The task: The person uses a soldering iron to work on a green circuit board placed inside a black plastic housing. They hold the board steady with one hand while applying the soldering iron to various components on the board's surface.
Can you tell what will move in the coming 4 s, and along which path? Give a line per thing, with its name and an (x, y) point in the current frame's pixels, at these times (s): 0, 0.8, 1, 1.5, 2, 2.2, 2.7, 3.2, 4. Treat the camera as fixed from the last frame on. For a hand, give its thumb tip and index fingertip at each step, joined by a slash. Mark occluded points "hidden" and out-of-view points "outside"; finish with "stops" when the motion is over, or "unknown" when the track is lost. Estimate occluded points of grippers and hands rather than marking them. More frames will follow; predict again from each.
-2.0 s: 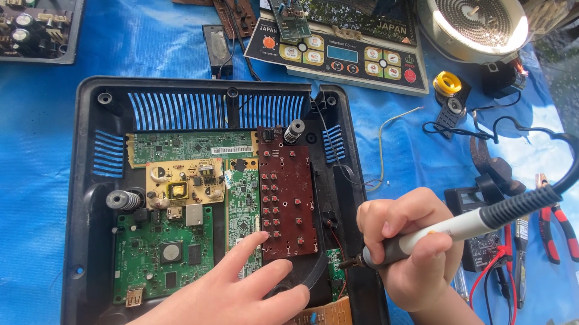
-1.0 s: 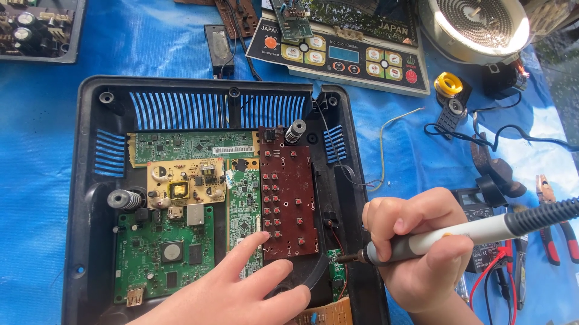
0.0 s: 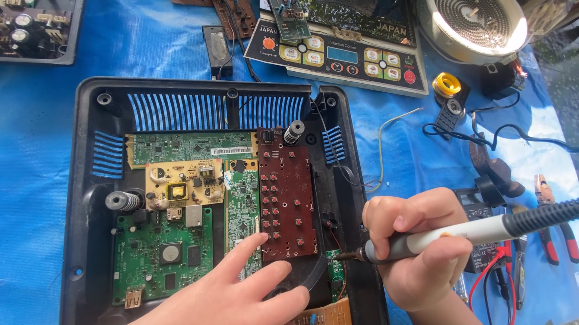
white and gray soldering iron: (456, 235) (449, 234) (454, 234) (455, 234) (451, 235) (453, 239) (451, 240) (443, 240) (448, 238)
right hand: (463, 245)/(405, 225) (456, 246)/(399, 226) (460, 246)/(402, 226) (462, 246)/(401, 228) (458, 249)/(399, 228) (463, 252)/(401, 230) (460, 254)/(398, 231) (453, 253)/(394, 233) (459, 252)/(398, 231)

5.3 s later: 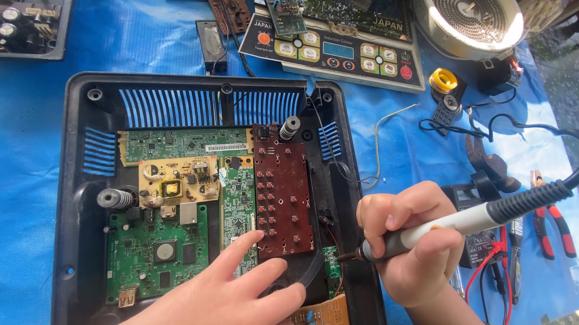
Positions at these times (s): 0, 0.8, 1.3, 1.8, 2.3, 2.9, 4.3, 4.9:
white and gray soldering iron: (445, 227) (447, 237) (415, 241) (424, 244) (416, 245) (415, 241) (424, 228) (384, 249)
left hand: (289, 308)/(283, 312) (288, 311)/(279, 315) (276, 299)/(278, 309) (277, 300)/(277, 312) (279, 300)/(279, 311) (278, 300)/(279, 312) (285, 302)/(272, 321) (285, 303)/(274, 319)
right hand: (449, 237)/(394, 224) (449, 247)/(395, 242) (408, 250)/(370, 250) (412, 254)/(373, 254) (405, 254)/(368, 255) (412, 252)/(370, 252) (406, 237)/(367, 253) (339, 260)/(348, 292)

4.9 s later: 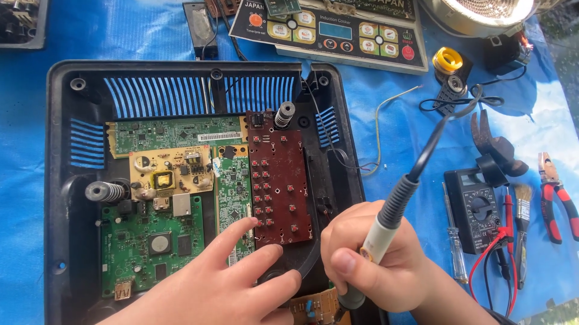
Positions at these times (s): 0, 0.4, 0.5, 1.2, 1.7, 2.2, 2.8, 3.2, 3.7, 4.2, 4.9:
white and gray soldering iron: (379, 238) (388, 243) (386, 237) (392, 240) (382, 243) (389, 247) (373, 247) (386, 248) (392, 240) (385, 243) (399, 238)
right hand: (331, 251)/(342, 283) (337, 255)/(346, 284) (337, 253)/(344, 284) (339, 255)/(347, 287) (332, 261)/(343, 292) (335, 264)/(346, 296) (333, 263)/(346, 294) (332, 266)/(345, 296) (342, 255)/(352, 282) (340, 257)/(353, 280) (357, 252)/(352, 277)

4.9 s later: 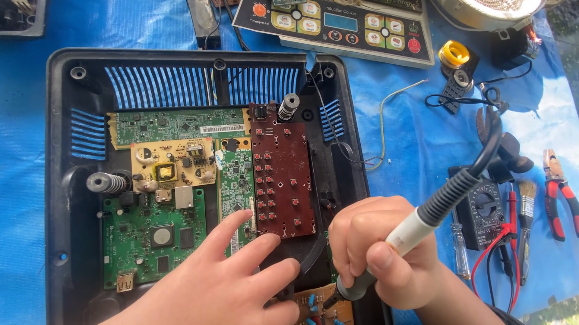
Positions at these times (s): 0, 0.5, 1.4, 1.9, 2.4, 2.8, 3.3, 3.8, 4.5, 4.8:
white and gray soldering iron: (408, 233) (413, 239) (425, 242) (431, 232) (437, 243) (442, 245) (452, 258) (436, 266) (427, 257) (414, 253)
left hand: (290, 296)/(267, 313) (288, 295)/(268, 313) (288, 297)/(266, 314) (287, 292)/(265, 310) (279, 293)/(267, 312) (277, 295)/(265, 317) (284, 293)/(275, 300) (276, 302)/(275, 289) (277, 307)/(267, 324) (276, 305)/(264, 324)
right hand: (367, 246)/(358, 271) (370, 250)/(362, 273) (389, 254)/(370, 273) (398, 243)/(373, 264) (398, 249)/(371, 269) (404, 253)/(374, 269) (437, 264)/(387, 277) (411, 283)/(367, 282) (403, 271)/(361, 276) (401, 268)/(360, 275)

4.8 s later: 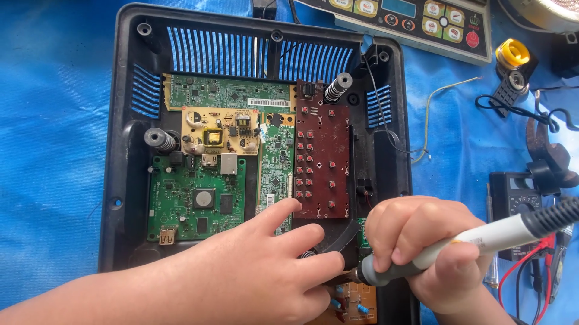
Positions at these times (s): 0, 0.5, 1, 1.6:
white and gray soldering iron: (479, 240) (489, 246) (470, 257) (454, 269)
left hand: (310, 280)/(296, 296) (310, 275)/(298, 295) (278, 309)/(281, 297) (279, 314)/(270, 305)
right hand: (473, 249)/(407, 259) (479, 259)/(408, 263) (454, 274)/(398, 281) (419, 284)/(388, 290)

